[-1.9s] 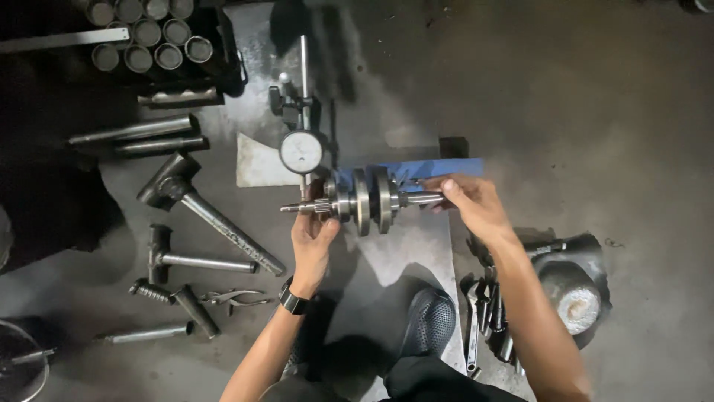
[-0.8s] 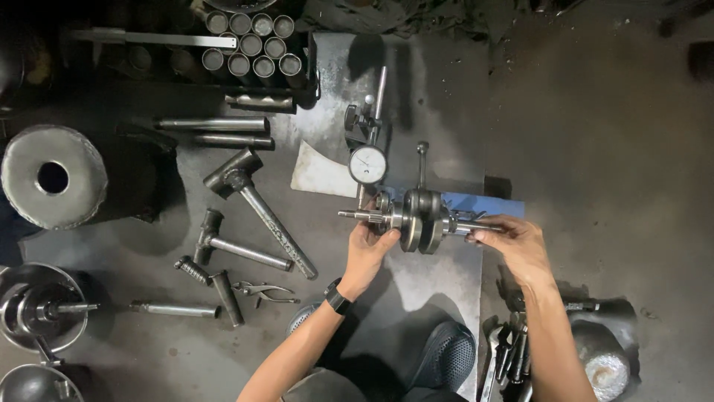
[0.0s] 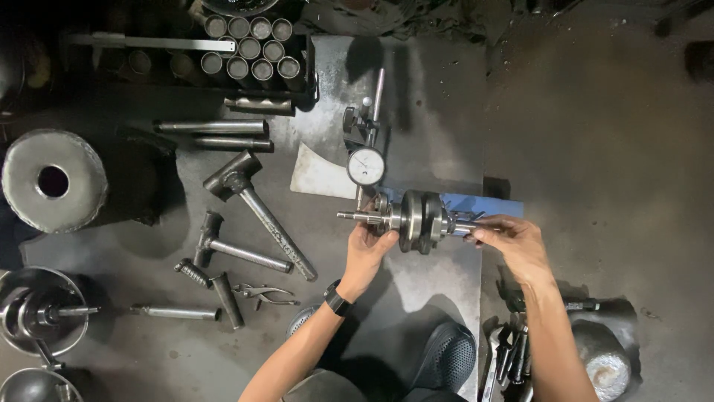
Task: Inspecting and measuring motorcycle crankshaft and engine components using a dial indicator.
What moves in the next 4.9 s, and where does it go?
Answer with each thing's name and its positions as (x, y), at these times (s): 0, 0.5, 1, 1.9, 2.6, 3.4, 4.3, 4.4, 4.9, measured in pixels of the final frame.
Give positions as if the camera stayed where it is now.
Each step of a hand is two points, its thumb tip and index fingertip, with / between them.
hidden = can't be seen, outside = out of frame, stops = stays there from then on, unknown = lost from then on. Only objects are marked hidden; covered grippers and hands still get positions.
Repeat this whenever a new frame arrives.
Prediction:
left hand: (396, 234)/(380, 200) (396, 234)/(377, 200) (396, 237)/(380, 202) (396, 237)/(379, 201) (395, 239)/(378, 203) (395, 239)/(379, 203) (394, 239)/(377, 203) (393, 239)/(378, 204) (371, 228)/(374, 228)
right hand: (478, 233)/(478, 222) (487, 218)/(473, 230) (473, 240)/(476, 218) (477, 231)/(474, 228) (489, 219)/(474, 229) (478, 234)/(478, 225) (477, 235)/(477, 227) stops

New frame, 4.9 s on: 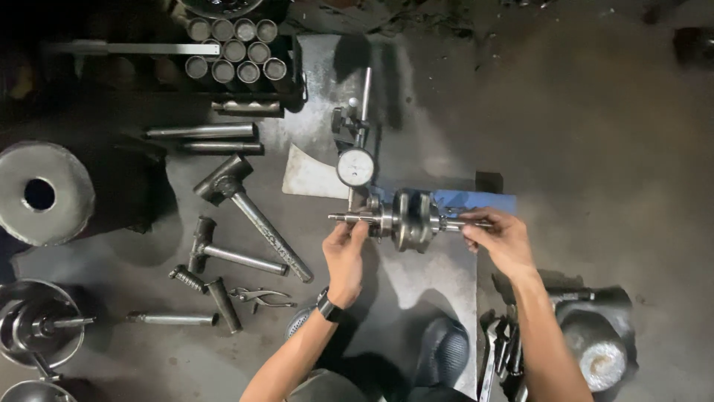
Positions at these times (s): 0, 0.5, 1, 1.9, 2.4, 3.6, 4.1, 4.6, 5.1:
steel crankshaft with connecting rod: (411, 220) (442, 277) (618, 342) (661, 387) (620, 356) (451, 261) (446, 260) (429, 256) (431, 257)
left hand: (363, 226)/(367, 226) (362, 218)/(403, 230) (652, 283)/(633, 287) (642, 357)/(629, 326) (606, 353)/(593, 317) (398, 267)/(400, 256) (394, 265)/(395, 253) (405, 272)/(386, 237) (407, 271)/(389, 235)
right hand: (464, 228)/(464, 217) (504, 318)/(476, 284) (593, 395)/(596, 291) (637, 383)/outside outside/(649, 338) (490, 273)/(489, 253) (487, 275)/(486, 243) (496, 253)/(489, 262) (495, 264)/(492, 256)

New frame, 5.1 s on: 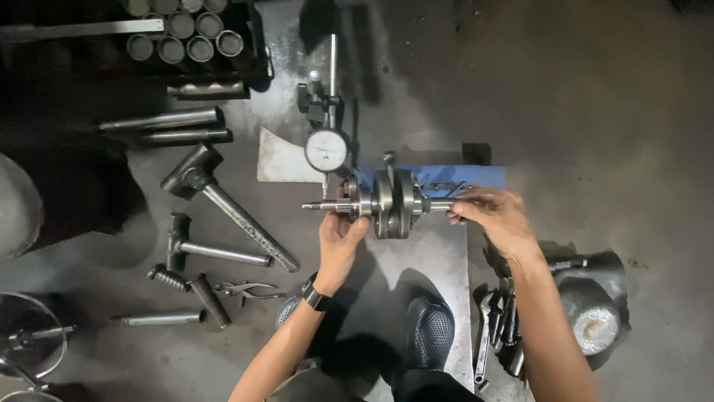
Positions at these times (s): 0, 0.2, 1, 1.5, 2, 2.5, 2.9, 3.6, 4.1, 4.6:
right hand: (456, 206)/(454, 200) (452, 217)/(456, 198) (455, 212)/(455, 201) (464, 200)/(454, 212) (469, 194)/(456, 208) (460, 204)/(456, 204) (470, 196)/(456, 211) (455, 216)/(456, 202) (457, 206)/(453, 209) (457, 211)/(453, 195)

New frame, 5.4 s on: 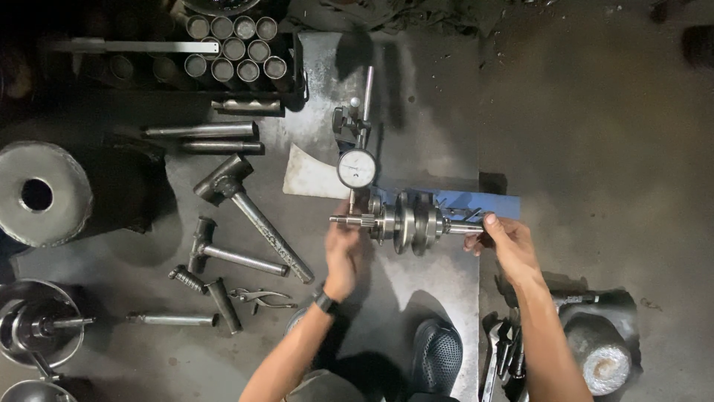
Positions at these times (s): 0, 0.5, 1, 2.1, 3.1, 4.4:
left hand: (356, 232)/(349, 197) (343, 151)/(344, 112) (360, 153)/(351, 114) stops
right hand: (487, 215)/(472, 228) (476, 237)/(475, 226) (494, 219)/(475, 227) (477, 233)/(475, 235) (469, 240)/(471, 220) (469, 240)/(470, 223)

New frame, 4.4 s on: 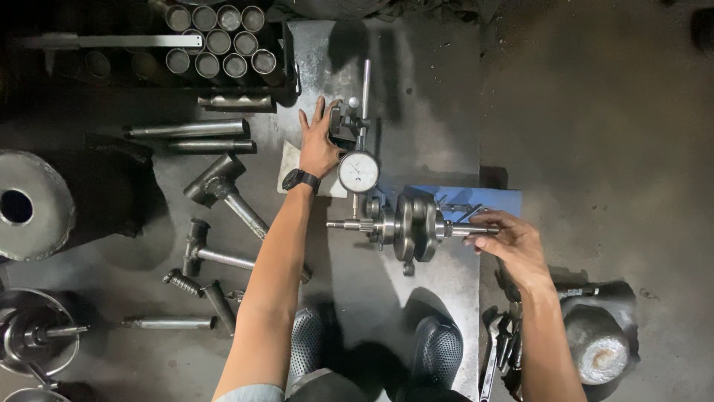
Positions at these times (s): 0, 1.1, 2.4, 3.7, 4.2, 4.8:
steel crankshaft with connecting rod: (414, 227) (414, 220) (531, 310) (600, 365) (510, 349) (433, 285)
dial indicator on magnetic stand: (358, 172) (360, 239) stops
left hand: (356, 147)/(342, 103) (361, 246)/(361, 234) (587, 279)/(578, 274) (607, 369)/(597, 329) (428, 336)/(436, 325) (377, 290)/(379, 280)
right hand: (475, 240)/(476, 221) (476, 236)/(479, 217) (573, 301)/(515, 257) (605, 379)/(627, 349) (539, 391)/(566, 287) (477, 296)/(477, 277)

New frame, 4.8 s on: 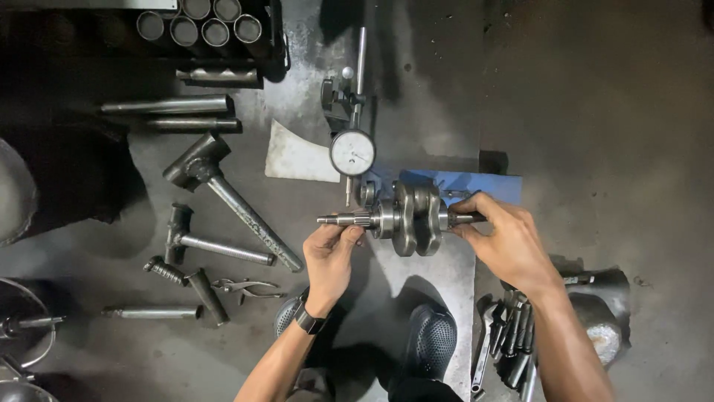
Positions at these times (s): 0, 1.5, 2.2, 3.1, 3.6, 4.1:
steel crankshaft with connecting rod: (416, 220) (407, 218) (405, 221) (401, 222) (394, 219) (426, 334)
left hand: (360, 228)/(362, 220) (378, 236)/(364, 205) (378, 240)/(360, 200) (374, 238)/(360, 201) (365, 235)/(354, 205) (232, 252)/(236, 222)
right hand: (459, 228)/(460, 209) (471, 227)/(467, 217) (467, 230)/(468, 217) (463, 229)/(463, 212) (413, 196)/(429, 155) (450, 311)/(444, 299)

